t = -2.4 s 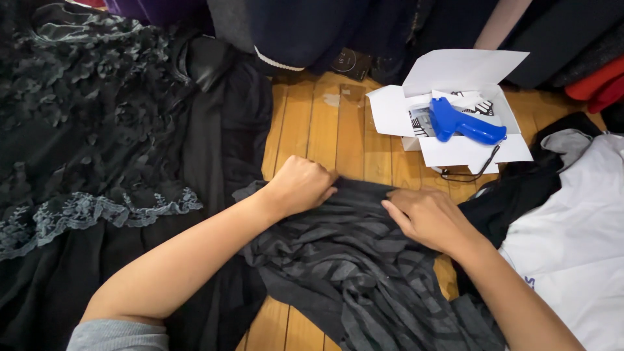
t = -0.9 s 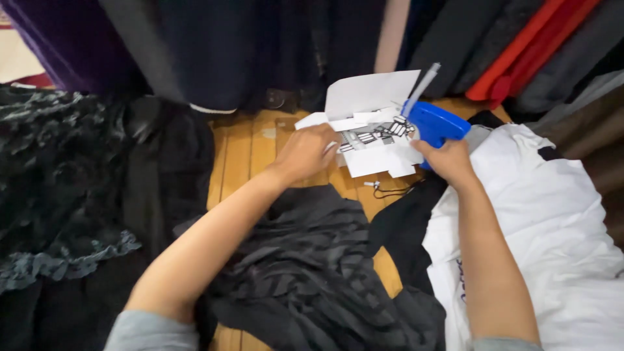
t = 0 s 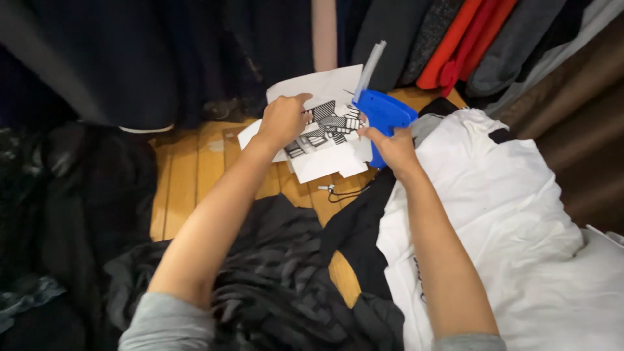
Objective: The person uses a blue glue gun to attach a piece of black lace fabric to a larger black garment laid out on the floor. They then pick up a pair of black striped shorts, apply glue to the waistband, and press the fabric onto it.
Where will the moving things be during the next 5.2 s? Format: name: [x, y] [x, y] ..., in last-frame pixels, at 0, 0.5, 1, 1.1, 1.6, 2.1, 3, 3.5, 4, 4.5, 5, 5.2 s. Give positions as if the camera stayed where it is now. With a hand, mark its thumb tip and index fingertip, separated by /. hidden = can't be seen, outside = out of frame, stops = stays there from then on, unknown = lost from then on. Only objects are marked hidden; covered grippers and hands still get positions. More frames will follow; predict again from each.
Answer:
blue tagging gun: [383, 115] [290, 177] [260, 204] [258, 204] [261, 204] [259, 208] [252, 213] [264, 210] [266, 210] [264, 211] [259, 211] [258, 212]
black and white striped tag: hidden [251, 164] [225, 192] [227, 196] [255, 209] [254, 215] [247, 219] [255, 216] [256, 215] [257, 219] stops
dark grey striped long-sleeve top: [273, 283] [273, 283] [273, 283] [273, 283] [273, 283] [262, 287] [248, 286] [247, 288] [247, 287] [247, 291] stops
left hand: [307, 115]/[309, 98] [242, 185]/[237, 152] [224, 213]/[211, 170] [224, 215]/[214, 172] [225, 207]/[222, 181] [220, 221]/[227, 204] [229, 209]/[232, 184] [228, 204]/[228, 183] [229, 203]/[226, 181] [235, 203]/[238, 190] stops
right hand: [359, 129]/[373, 115] [268, 196]/[279, 194] [256, 213]/[255, 205] [248, 218]/[249, 210] [268, 221]/[259, 206] [270, 231]/[271, 234] [263, 241]/[266, 238] [271, 231]/[265, 224] stops

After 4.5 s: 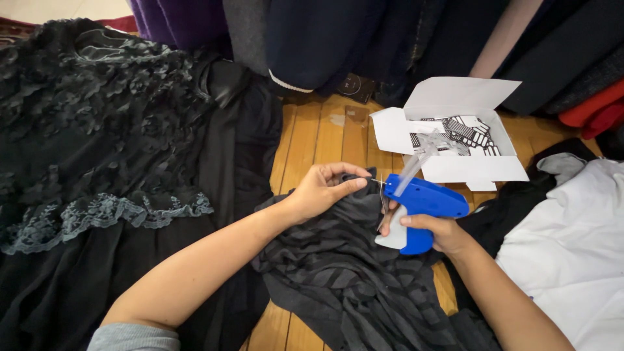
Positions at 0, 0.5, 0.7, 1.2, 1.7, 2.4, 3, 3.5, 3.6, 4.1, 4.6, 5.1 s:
blue tagging gun: [424, 203] [423, 201] [424, 202] [423, 205] [413, 205] [410, 208] [409, 207] [419, 200] [421, 199] [488, 150] [451, 147] [466, 153]
black and white striped tag: [383, 205] [383, 207] [383, 207] [380, 210] [371, 207] [374, 220] [370, 219] [370, 210] [371, 209] [355, 194] [359, 197] [377, 205]
dark grey striped long-sleeve top: [351, 267] [352, 267] [352, 267] [351, 271] [346, 273] [350, 281] [349, 280] [350, 275] [349, 273] [347, 263] stops
left hand: [367, 183]/[368, 170] [364, 178]/[366, 170] [366, 181]/[368, 169] [371, 188]/[370, 178] [371, 185]/[371, 173] [378, 197]/[378, 185] [375, 194]/[375, 182] [370, 181]/[371, 176] [368, 181]/[369, 175] [346, 164]/[354, 158] [353, 176]/[362, 151] [345, 176]/[367, 144]
right hand: [397, 225]/[388, 211] [400, 224]/[390, 208] [401, 224]/[389, 209] [397, 227]/[385, 213] [386, 225]/[376, 213] [397, 214]/[384, 229] [394, 211]/[392, 230] [393, 207]/[400, 226] [392, 204]/[402, 225] [477, 167]/[502, 152] [461, 169]/[457, 144] [380, 214]/[382, 212]

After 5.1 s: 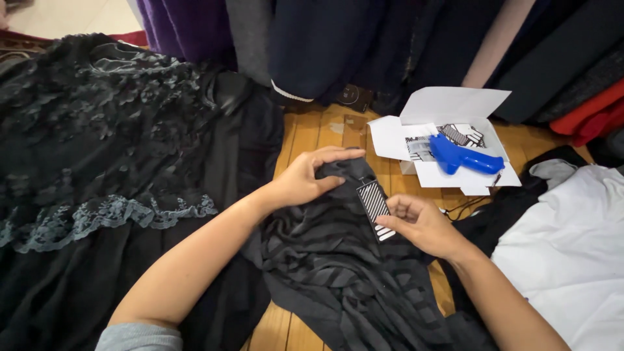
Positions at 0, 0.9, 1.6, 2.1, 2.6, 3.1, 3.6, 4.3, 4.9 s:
black and white striped tag: [375, 210] [371, 200] [340, 146] [355, 132] hidden hidden hidden hidden hidden
dark grey striped long-sleeve top: [349, 263] [353, 262] [356, 224] [357, 211] [360, 214] [358, 219] [362, 230] [353, 235] [358, 258]
left hand: [344, 181]/[364, 151] [345, 182]/[354, 146] [250, 109]/[251, 118] [234, 103]/[242, 101] [238, 115]/[253, 110] [324, 269]/[321, 268] [288, 285]/[316, 234] [302, 296]/[286, 292] [259, 313]/[263, 306]
right hand: [378, 218]/[380, 216] [425, 196]/[441, 195] [462, 181]/[464, 191] [493, 152]/[493, 145] [480, 154]/[486, 150] [393, 262]/[396, 257] [434, 234]/[420, 211] [456, 296]/[439, 285] [411, 307]/[416, 300]

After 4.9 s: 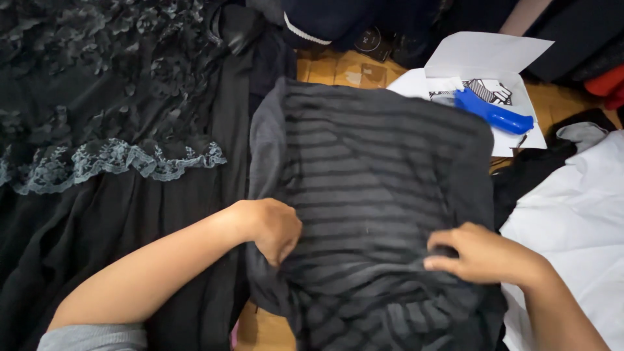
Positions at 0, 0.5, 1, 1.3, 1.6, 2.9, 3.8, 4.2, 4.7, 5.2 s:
dark grey striped long-sleeve top: [375, 214] [372, 218] [373, 220] [368, 212] [369, 210] [385, 209] [387, 208] stops
left hand: [274, 264]/[277, 258] [297, 253]/[285, 236] [254, 121]/[245, 126] [262, 87]/[267, 104] [277, 102]/[288, 94] [306, 102]/[306, 85] [340, 163]/[344, 138] [342, 161]/[338, 127] [337, 174]/[335, 121] [335, 167]/[335, 115]
right hand: [426, 264]/[431, 258] [432, 247]/[435, 204] [316, 217]/[310, 203] [266, 228]/[258, 212] [381, 193]/[375, 172] [435, 187]/[426, 182] [477, 176]/[478, 188] [553, 208]/[558, 207] [582, 190]/[581, 189] [542, 155]/[544, 136]

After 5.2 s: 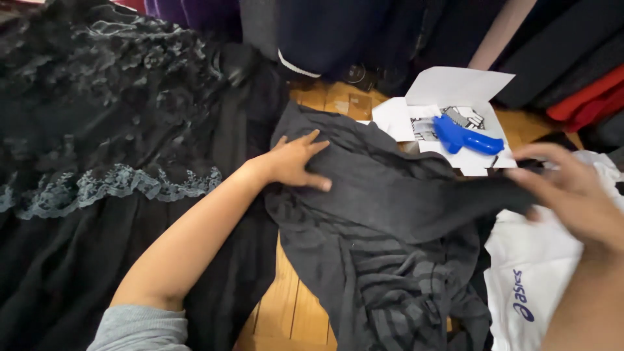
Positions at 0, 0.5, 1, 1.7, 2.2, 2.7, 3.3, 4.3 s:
dark grey striped long-sleeve top: [380, 224] [372, 225] [375, 224] [377, 221] [376, 223] [376, 225] [375, 225] [363, 200]
left hand: [329, 188]/[327, 141] [330, 163]/[324, 132] [301, 163]/[304, 154] [288, 122]/[293, 120] [316, 284]/[345, 256] [289, 218]/[279, 205] [306, 280]/[305, 283] [293, 165]/[268, 130]
right hand: [511, 174]/[511, 158] [362, 164]/[356, 149] [380, 225]/[372, 213] [468, 168]/[466, 159] [424, 286]/[410, 248] [449, 247]/[443, 235] [429, 304]/[428, 304] [444, 220]/[453, 205]

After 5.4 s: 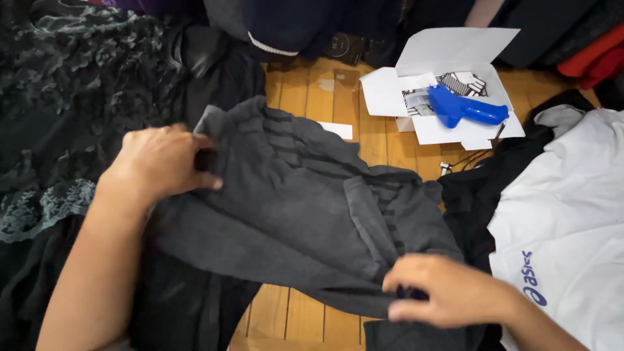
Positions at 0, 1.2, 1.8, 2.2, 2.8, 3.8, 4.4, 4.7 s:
dark grey striped long-sleeve top: [307, 210] [316, 200] [316, 203] [316, 203] [318, 204] [374, 194] [406, 197] [376, 189]
left hand: [221, 185]/[215, 146] [403, 213]/[422, 178] [396, 220]/[410, 175] [396, 221]/[408, 174] [399, 218]/[409, 169] outside outside outside/[604, 280]
right hand: [390, 315]/[387, 295] [455, 192]/[467, 183] [544, 220]/[534, 186] [591, 242]/[581, 215] outside outside outside outside

